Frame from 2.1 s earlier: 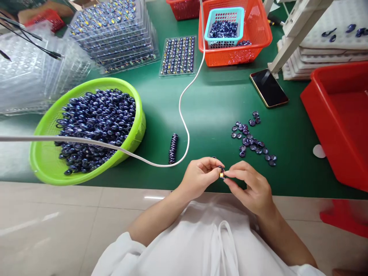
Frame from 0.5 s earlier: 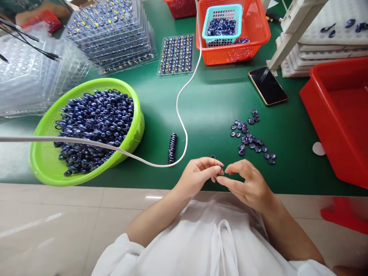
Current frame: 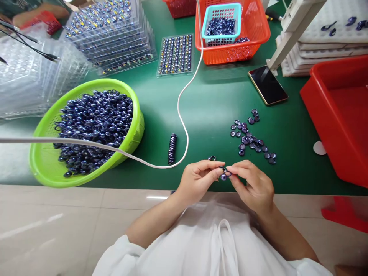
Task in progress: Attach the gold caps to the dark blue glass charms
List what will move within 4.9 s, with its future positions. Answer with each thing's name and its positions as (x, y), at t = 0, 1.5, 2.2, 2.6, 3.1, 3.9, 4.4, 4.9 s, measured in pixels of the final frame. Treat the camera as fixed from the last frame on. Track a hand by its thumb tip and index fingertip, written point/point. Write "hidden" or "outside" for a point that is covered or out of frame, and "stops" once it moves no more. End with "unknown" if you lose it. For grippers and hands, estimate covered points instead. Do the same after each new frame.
dark blue ring charm with gold insert: (224, 174) (227, 174) (222, 168) (221, 166) (222, 169) (227, 170) (228, 173) (228, 174)
round dark blue cap: (241, 153) (241, 153) (242, 152) (231, 165) (225, 165) (225, 165) (224, 169) (225, 171)
left hand: (225, 171)/(226, 166) (224, 173)/(230, 169) (219, 166)/(222, 163) (220, 165)/(222, 161) (223, 166)/(222, 160) (221, 173)/(230, 164) (224, 175)/(226, 168) (225, 178)/(228, 171)
right hand: (232, 174)/(227, 170) (230, 170)/(226, 172) (243, 155)/(244, 152) (236, 167)/(234, 167) (228, 171)/(228, 166) (229, 168)/(228, 166) (228, 172)/(225, 169) (229, 175)/(228, 172)

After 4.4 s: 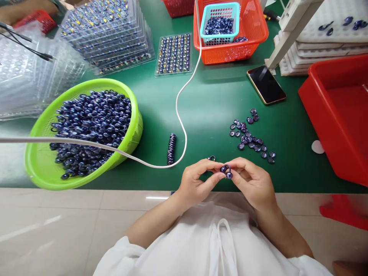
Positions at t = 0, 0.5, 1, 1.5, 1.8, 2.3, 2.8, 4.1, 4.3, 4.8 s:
dark blue ring charm with gold insert: (228, 172) (228, 174) (229, 180) (227, 179) (226, 181) (224, 180) (227, 178) (227, 181) (224, 181) (216, 180)
round dark blue cap: (224, 169) (225, 171) (227, 177) (224, 175) (224, 177) (223, 176) (225, 173) hidden hidden hidden
left hand: (224, 175)/(226, 168) (224, 178)/(228, 171) (225, 182)/(230, 178) (221, 181)/(228, 176) (224, 183)/(228, 175) (220, 178)/(227, 175) (225, 176)/(225, 172) (233, 192)/(236, 173) (232, 190)/(233, 175) (223, 190)/(223, 173)
right hand: (228, 172)/(225, 168) (229, 175)/(228, 171) (229, 174)/(229, 174) (229, 176)/(230, 176) (229, 177)/(229, 176) (226, 176)/(222, 172) (229, 175)/(224, 169) (227, 185)/(222, 183) (225, 187)/(220, 184) (219, 184)/(211, 179)

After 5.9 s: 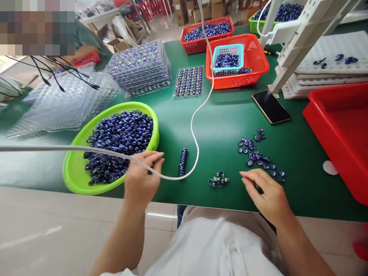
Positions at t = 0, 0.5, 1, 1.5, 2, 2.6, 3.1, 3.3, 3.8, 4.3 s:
dark blue ring charm with gold insert: (223, 181) (223, 181) (235, 171) (232, 180) (230, 186) (228, 181) (224, 187) (227, 192) stops
dark blue shell piece: (181, 175) (181, 175) (181, 175) (181, 175) (181, 175) (181, 175) (181, 175) (181, 174) (182, 174) (211, 174)
left hand: (163, 161)/(163, 155) (218, 180)/(221, 176) (223, 176)/(226, 168) (231, 184)/(232, 179) (230, 187)/(228, 181) (226, 179)/(220, 174) (225, 191)/(220, 186) (203, 186)/(202, 180) (179, 175)/(183, 170) (212, 177)/(212, 171)
right hand: (245, 180)/(239, 174) (227, 175)/(223, 177) (239, 172)/(238, 171) (240, 181)/(240, 179) (238, 195)/(232, 180) (236, 188)/(233, 187) (230, 191)/(227, 190) (235, 192)/(233, 195) (232, 193)/(231, 196) (231, 192)/(230, 196)

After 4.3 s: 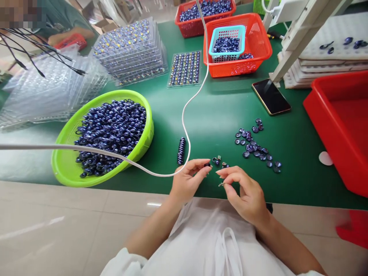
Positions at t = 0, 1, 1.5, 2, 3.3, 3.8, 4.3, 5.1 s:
dark blue ring charm with gold insert: (221, 184) (229, 178) (229, 180) (226, 177) (227, 177) (224, 186) (223, 183) (225, 179)
dark blue shell piece: (208, 166) (228, 174) (226, 177) (225, 172) (227, 176) hidden hidden hidden
left hand: (209, 168)/(209, 162) (231, 180)/(229, 172) (229, 180)/(229, 174) (225, 176)/(226, 171) (228, 180)/(231, 173) (228, 178)/(228, 177) (225, 175)/(226, 172) (224, 178)/(228, 170)
right hand: (228, 183)/(227, 186) (233, 174)/(233, 180) (229, 176)/(233, 182) (225, 174)/(231, 178) (230, 174)/(233, 179) (231, 179)/(230, 179) (231, 185)/(225, 184) (232, 179)/(225, 172)

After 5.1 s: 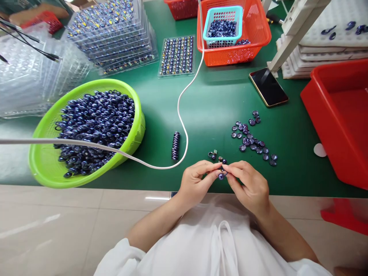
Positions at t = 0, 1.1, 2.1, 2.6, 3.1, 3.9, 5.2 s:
round dark blue cap: (266, 157) (266, 157) (249, 164) (226, 166) (221, 170) (220, 167) (221, 173)
left hand: (221, 173)/(225, 165) (220, 176)/(226, 172) (220, 167)/(222, 163) (220, 173)/(224, 167) (216, 167)/(215, 162) (215, 170)/(222, 163) (217, 176)/(224, 172)
right hand: (229, 174)/(221, 167) (226, 173)/(224, 174) (251, 165)/(247, 162) (228, 168)/(228, 166) (225, 174)/(222, 168) (223, 171)/(223, 168) (222, 174)/(218, 170)

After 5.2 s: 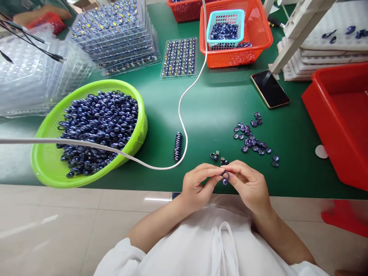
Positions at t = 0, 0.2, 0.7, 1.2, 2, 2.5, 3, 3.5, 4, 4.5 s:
dark blue ring charm with gold insert: (225, 179) (226, 176) (224, 179) (225, 172) (229, 178) (225, 180) (201, 188) hidden hidden hidden
dark blue ring charm with gold insert: (224, 161) (224, 161) (224, 161) (224, 161) (224, 161) (224, 161) (224, 161) (224, 161) (225, 168) (230, 174)
left hand: (221, 177)/(228, 173) (223, 175)/(226, 170) (226, 176)/(220, 176) (227, 178)/(226, 173) (229, 180)/(225, 167) (233, 189)/(234, 176) (208, 196)/(208, 177) (108, 138)/(77, 120) (192, 169)/(194, 160) (228, 176)/(225, 171)
right hand: (225, 175)/(221, 171) (229, 173)/(224, 168) (229, 177)/(222, 171) (230, 174)/(226, 169) (229, 177)/(227, 174) (225, 183)/(222, 184) (212, 192)/(199, 184) (230, 162)/(226, 154) (229, 163)/(224, 165) (234, 172)/(229, 165)

